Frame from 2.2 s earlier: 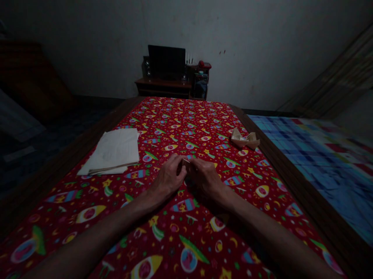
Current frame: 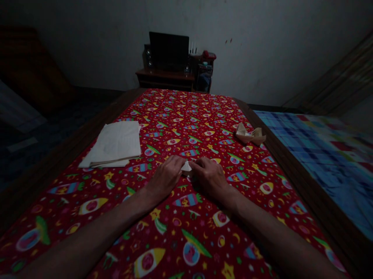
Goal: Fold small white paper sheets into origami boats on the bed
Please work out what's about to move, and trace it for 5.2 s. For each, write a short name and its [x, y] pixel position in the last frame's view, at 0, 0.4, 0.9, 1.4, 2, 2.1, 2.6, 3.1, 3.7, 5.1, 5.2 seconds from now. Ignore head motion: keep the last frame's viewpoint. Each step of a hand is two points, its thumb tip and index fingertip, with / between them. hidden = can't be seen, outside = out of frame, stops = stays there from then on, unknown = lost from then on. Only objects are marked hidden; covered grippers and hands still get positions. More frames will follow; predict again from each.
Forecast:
white origami paper boat: [186, 167] [188, 168] [190, 169] [188, 169] [188, 169] [187, 169] [187, 168] [187, 177] [189, 180] [189, 169] [187, 170]
left hand: [181, 169]/[187, 167] [182, 177]/[191, 170] [186, 179]/[191, 166] [186, 192]/[196, 177] [188, 197]/[196, 179] [187, 193]/[196, 178] [182, 164]/[184, 160] [188, 167]/[187, 169] [187, 169]/[187, 170] [171, 163]/[176, 166] [169, 165]/[173, 169]
right hand: [195, 170]/[191, 166] [198, 174]/[189, 167] [198, 176]/[191, 170] [199, 176]/[192, 171] [198, 176]/[193, 176] [198, 175]/[193, 175] [192, 172]/[193, 166] [191, 168]/[193, 170] [192, 168]/[193, 171] [205, 163]/[204, 167] [205, 165]/[205, 169]

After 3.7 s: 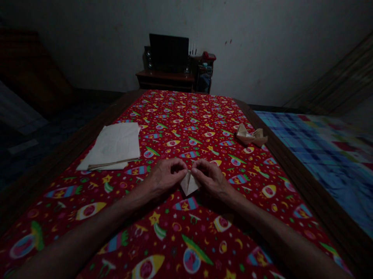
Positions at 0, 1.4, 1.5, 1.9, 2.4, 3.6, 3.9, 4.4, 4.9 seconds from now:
white origami paper boat: [189, 183] [189, 172] [187, 173] [189, 175] [187, 177] [183, 175] [186, 176] stops
left hand: [187, 171]/[187, 173] [171, 165]/[176, 168] [168, 167]/[173, 171] [179, 179]/[173, 179] [180, 181]/[176, 180] [186, 183]/[186, 171] [186, 179]/[181, 179] [184, 181]/[182, 175] [179, 179]/[183, 167]
right hand: [192, 170]/[194, 174] [206, 166]/[205, 169] [205, 167]/[205, 171] [206, 173]/[205, 175] [195, 186]/[189, 178] [197, 181]/[196, 185] [195, 180]/[194, 172] [195, 181]/[191, 176] [197, 178]/[195, 177]

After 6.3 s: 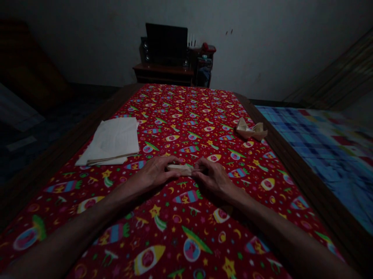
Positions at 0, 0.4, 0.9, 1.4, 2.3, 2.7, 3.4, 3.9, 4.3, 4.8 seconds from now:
white origami paper boat: [181, 170] [183, 170] [186, 168] [186, 167] [191, 169] [187, 170] [187, 169] [184, 173] stops
left hand: [179, 173]/[181, 163] [180, 173]/[171, 177] [180, 171]/[175, 174] [180, 169]/[175, 178] [192, 190]/[195, 170] [183, 191]/[189, 172] [175, 171]/[180, 162] [177, 175]/[177, 177] [177, 177]/[181, 175] [174, 174]/[174, 173]
right hand: [195, 173]/[196, 170] [197, 172]/[195, 165] [193, 172]/[194, 176] [192, 172]/[198, 178] [204, 167]/[198, 162] [195, 197]/[192, 172] [205, 176]/[201, 172] [194, 177]/[193, 175] [198, 174]/[197, 177] [198, 173]/[199, 178]

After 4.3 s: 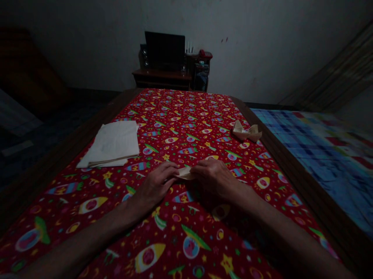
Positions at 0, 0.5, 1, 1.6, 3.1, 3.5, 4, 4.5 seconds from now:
white origami paper boat: [185, 173] [184, 173] [188, 172] [187, 175] [192, 164] [192, 165] [190, 169] [192, 166]
left hand: [176, 177]/[180, 175] [174, 174]/[173, 174] [174, 174]/[175, 174] [179, 174]/[183, 173] [186, 170]/[186, 166] [188, 171]/[189, 171] [187, 177]/[188, 186] [187, 171]/[192, 175]
right hand: [197, 174]/[196, 177] [196, 173]/[197, 178] [211, 173]/[211, 178] [203, 173]/[202, 177] [198, 166]/[192, 170] [198, 170]/[192, 176] [194, 173]/[195, 185] [194, 172]/[196, 183]

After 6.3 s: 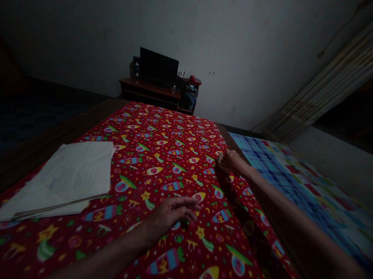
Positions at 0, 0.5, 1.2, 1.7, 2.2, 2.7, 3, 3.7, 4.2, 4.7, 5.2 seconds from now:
white origami paper boat: [221, 158] [222, 158] [232, 164] stops
small white paper sheet: [79, 170] [79, 170] [79, 170] [79, 170] [79, 169] [167, 199] [172, 205] [173, 200] stops
left hand: [191, 208]/[199, 202] [193, 210]/[200, 208] [160, 199]/[171, 196] [92, 204]/[97, 178] [103, 191]/[108, 187] [177, 239]/[174, 233] [144, 246]/[160, 226] [158, 198]/[149, 207] [170, 203]/[175, 185] [179, 224]/[189, 206] [181, 225]/[189, 206]
right hand: [223, 159]/[226, 160] [224, 159]/[226, 159] [198, 199]/[200, 208] [194, 203]/[196, 208] [195, 204]/[196, 208] [185, 232]/[175, 227] [197, 230]/[186, 229] [193, 195]/[194, 202] [191, 194]/[193, 198] [191, 193]/[194, 198] [197, 190]/[199, 190]

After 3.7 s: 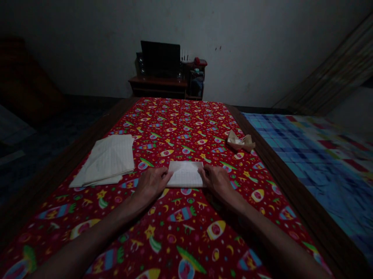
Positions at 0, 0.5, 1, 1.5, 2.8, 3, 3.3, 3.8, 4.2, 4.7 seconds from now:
small white paper sheet: [185, 174] [188, 173] [186, 173] [187, 173] [188, 174] [187, 174] [187, 173] [186, 175] [186, 185] [190, 183]
left hand: [172, 172]/[166, 180] [182, 175]/[184, 162] [191, 191]/[198, 178] [193, 192]/[199, 178] [184, 178]/[186, 164] [173, 177]/[177, 163] [172, 174]/[175, 163] [159, 183]/[179, 171] [171, 189]/[179, 187] [177, 191]/[179, 193]
right hand: [202, 170]/[204, 176] [201, 169]/[204, 173] [201, 169]/[204, 174] [205, 165]/[207, 166] [193, 199]/[193, 178] [200, 199]/[201, 180] [186, 191]/[181, 183] [190, 187]/[184, 184] [195, 191]/[191, 188] [204, 196]/[201, 200]

